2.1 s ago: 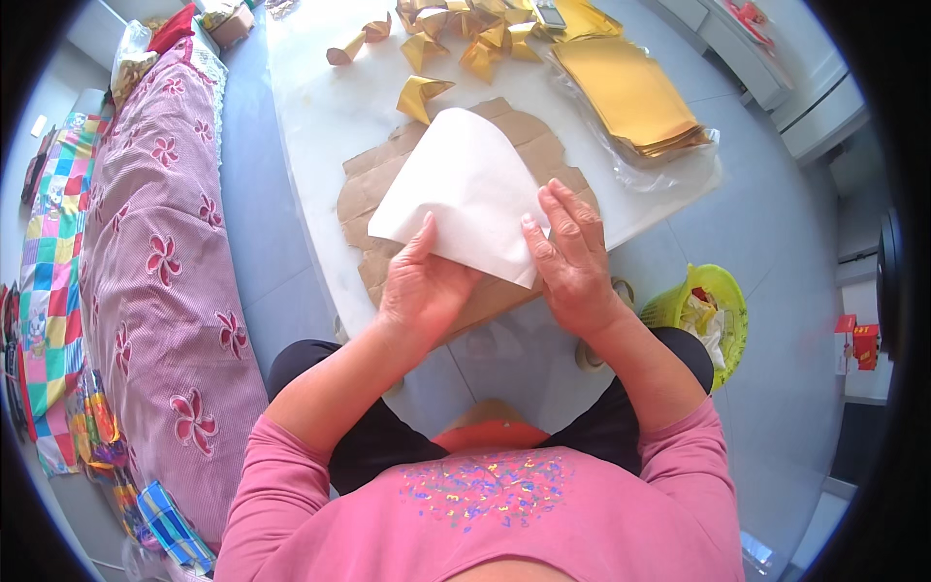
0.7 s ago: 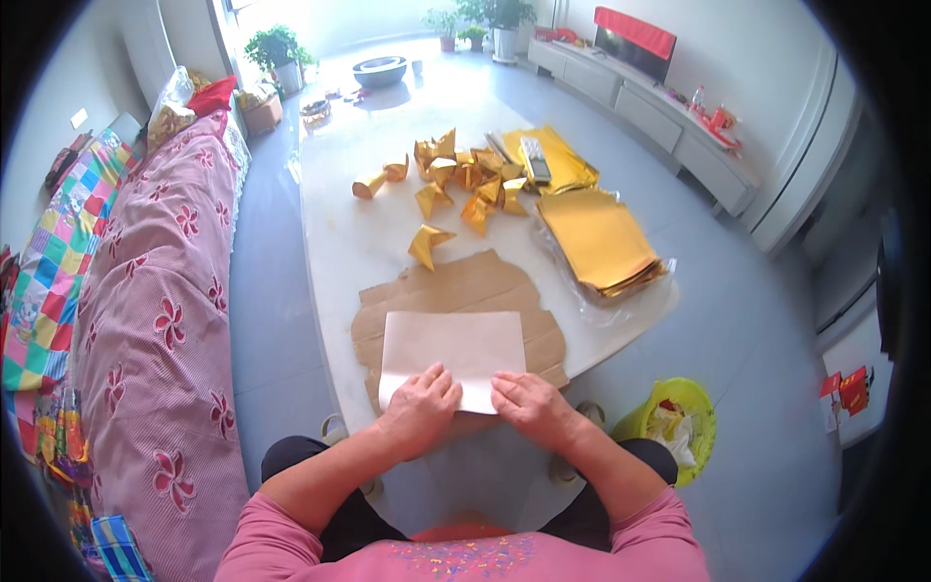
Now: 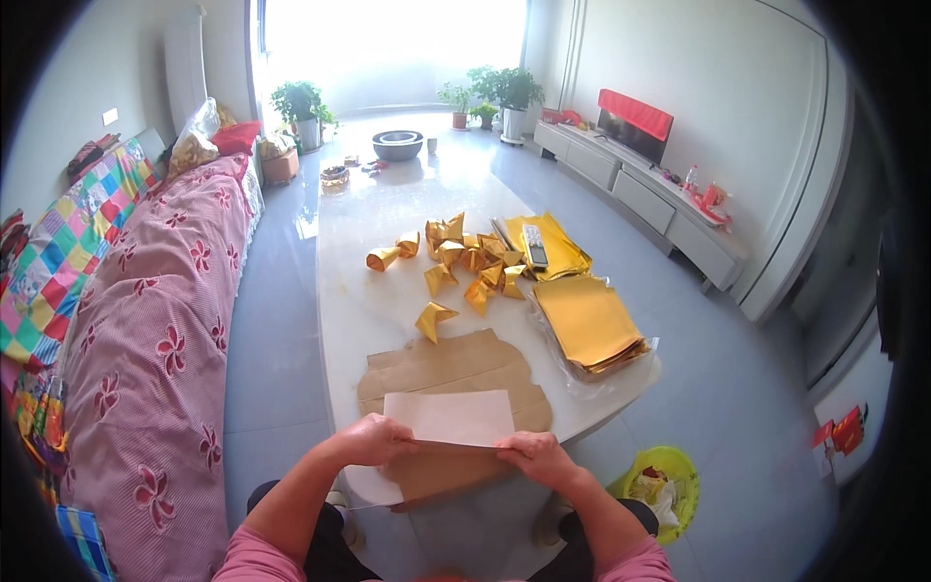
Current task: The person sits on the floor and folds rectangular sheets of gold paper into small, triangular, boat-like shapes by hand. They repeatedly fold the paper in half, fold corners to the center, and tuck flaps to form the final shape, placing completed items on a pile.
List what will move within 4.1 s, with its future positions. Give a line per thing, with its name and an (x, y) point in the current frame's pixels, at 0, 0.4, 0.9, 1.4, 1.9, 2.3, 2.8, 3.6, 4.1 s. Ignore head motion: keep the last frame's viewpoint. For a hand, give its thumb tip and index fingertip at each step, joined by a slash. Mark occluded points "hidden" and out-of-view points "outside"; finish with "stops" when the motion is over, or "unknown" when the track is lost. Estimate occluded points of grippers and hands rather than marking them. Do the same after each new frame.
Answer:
gold foil paper sheet with white back: (448, 419) (450, 426) (446, 433) stops
left hand: (412, 449)/(408, 446) (407, 428)/(400, 425) (404, 429)/(393, 430) (393, 433)/(389, 431) (388, 434)/(383, 424) (386, 429)/(376, 419) (387, 431)/(384, 430) (385, 431)/(391, 422) (386, 433)/(390, 420)
right hand: (501, 453)/(503, 449) (502, 441)/(507, 442) (496, 437)/(503, 435) (505, 434)/(511, 426) (507, 433)/(516, 420) (507, 430)/(521, 420) (507, 433)/(514, 431) (515, 432)/(511, 422) (516, 433)/(512, 422)

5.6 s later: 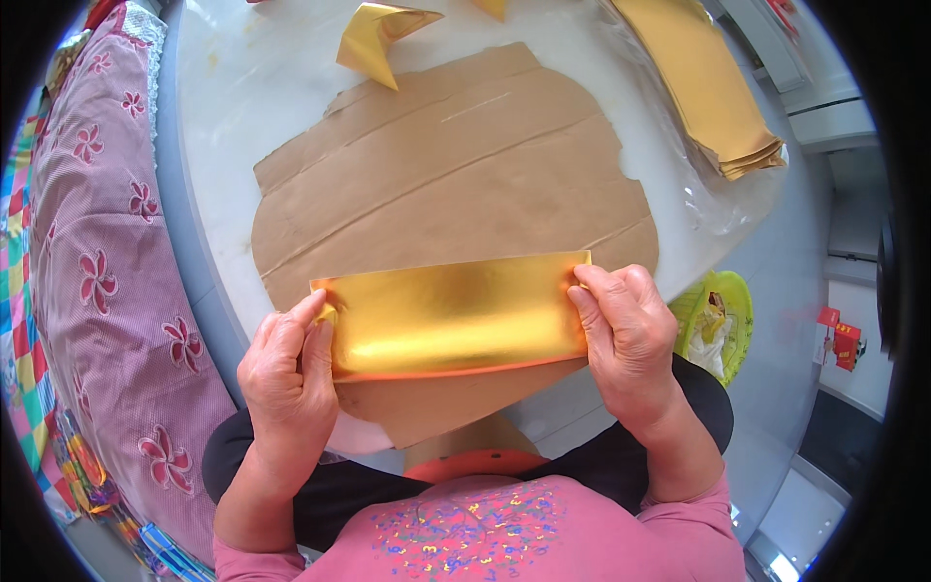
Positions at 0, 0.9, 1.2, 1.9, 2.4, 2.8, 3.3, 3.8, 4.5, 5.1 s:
gold foil paper sheet with white back: (457, 316) (447, 315) (448, 315) (447, 315) (449, 317) (453, 318) (452, 317) (456, 317) (456, 299) (452, 293)
left hand: (319, 326)/(318, 294) (328, 327)/(326, 298) (330, 328)/(326, 297) (329, 328)/(328, 299) (325, 328)/(322, 297) (321, 329)/(320, 298) (320, 329)/(317, 298) (324, 332)/(328, 296) (472, 354)/(427, 277) (519, 384)/(512, 294)
right hand: (579, 295)/(580, 269) (591, 290)/(586, 268) (591, 289)/(585, 266) (593, 289)/(587, 269) (584, 293)/(583, 268) (582, 296)/(581, 272) (579, 295)/(581, 273) (581, 289)/(581, 272) (571, 272)/(575, 272) (570, 272)/(574, 269)

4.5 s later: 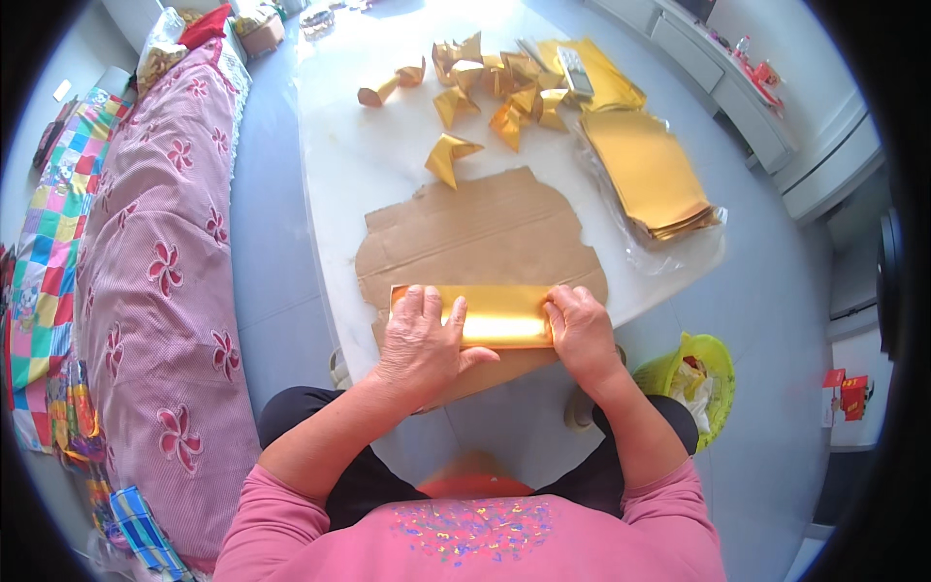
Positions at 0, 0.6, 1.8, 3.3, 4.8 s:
left hand: (484, 353)/(461, 297) (515, 379)/(512, 315) (490, 419)/(452, 339) (489, 421)/(478, 348) (475, 422)/(497, 347)
right hand: (551, 306)/(554, 306) (551, 307)/(554, 306) (499, 346)/(487, 312) (487, 386)/(485, 312) (523, 395)/(526, 342)

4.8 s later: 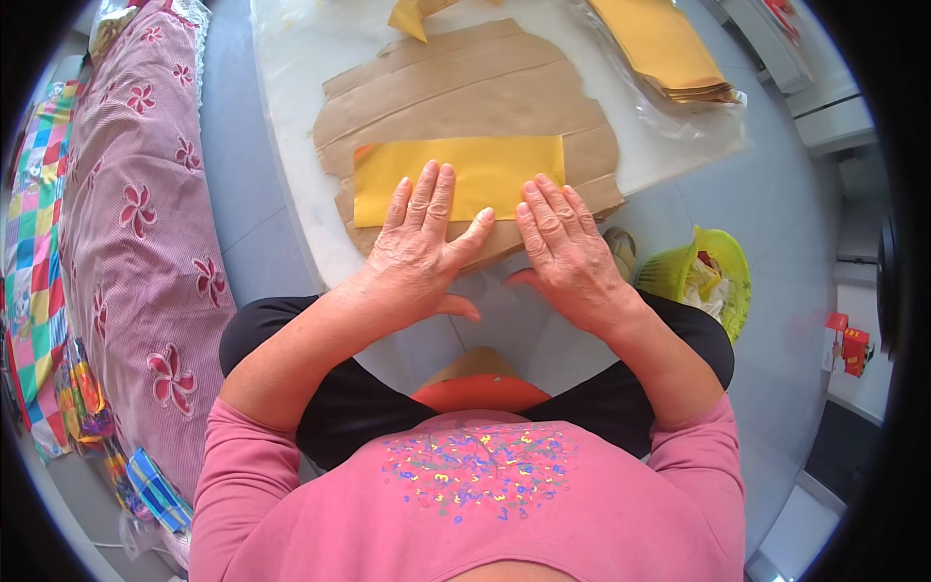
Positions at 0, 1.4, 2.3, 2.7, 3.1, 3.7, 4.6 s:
gold foil paper sheet with white back: (460, 179) (464, 172) (459, 161) stops
left hand: (469, 309)/(489, 215) (456, 185)/(426, 106) (464, 224)/(465, 216) (467, 198)/(457, 199) stops
right hand: (525, 275)/(524, 208) (510, 262)/(497, 224) (532, 233)/(539, 217) (539, 221)/(554, 207) (476, 301)/(480, 223) (472, 294)/(474, 220) (486, 281)/(481, 226)

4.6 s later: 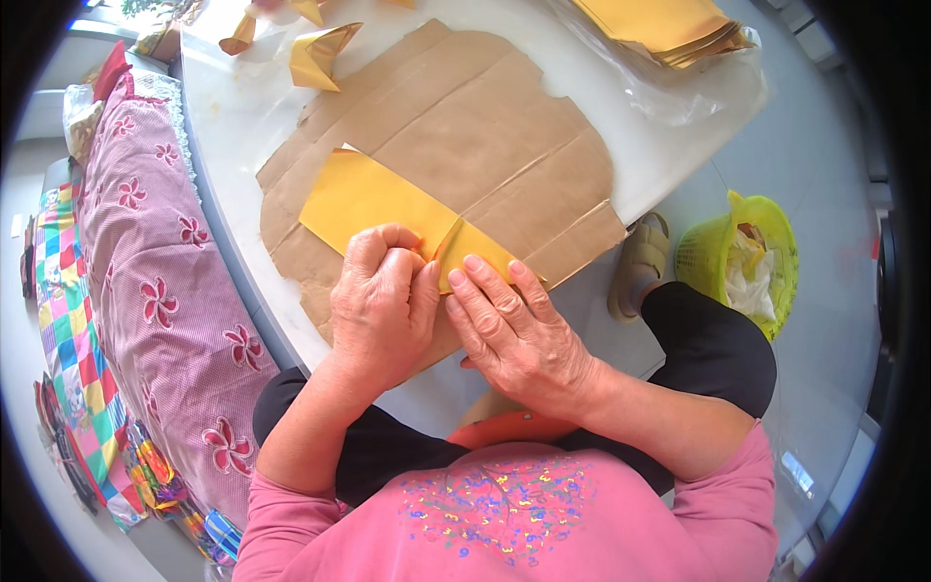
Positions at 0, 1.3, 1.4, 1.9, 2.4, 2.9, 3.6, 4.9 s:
left hand: (428, 269)/(418, 274) (430, 268)/(419, 273) (431, 268)/(419, 271) (435, 281)/(454, 232) (437, 279)/(452, 224) (451, 274)/(454, 217) (450, 333)/(412, 284) (469, 336)/(421, 273)
right hand: (478, 351)/(456, 299) (482, 342)/(456, 305) (482, 341)/(456, 305) (480, 340)/(453, 298) (514, 326)/(504, 288) (461, 356)/(451, 263) (470, 335)/(458, 262) (543, 307)/(546, 247)

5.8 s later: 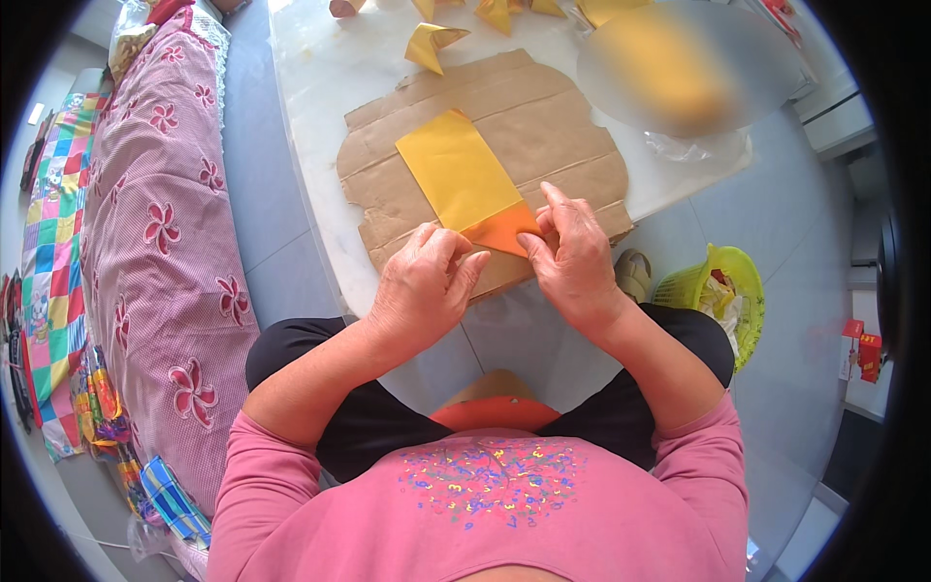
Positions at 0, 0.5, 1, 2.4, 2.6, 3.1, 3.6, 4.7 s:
gold foil paper sheet with white back: (468, 186) (468, 204) (500, 249) (474, 211) (476, 212) (472, 211) (468, 206) (467, 189)
left hand: (476, 260)/(460, 254) (457, 234)/(462, 235) (416, 259)/(418, 258) (470, 229)/(496, 190) (477, 229)/(502, 191) (486, 227)/(499, 191) (477, 248)/(485, 229) (477, 213)/(470, 213)
right hand: (525, 239)/(543, 185) (506, 252)/(519, 203) (549, 246)/(549, 169) (553, 257)/(532, 213) (549, 247)/(528, 208) (542, 251)/(523, 221) (541, 264)/(529, 243) (534, 243)/(541, 209)

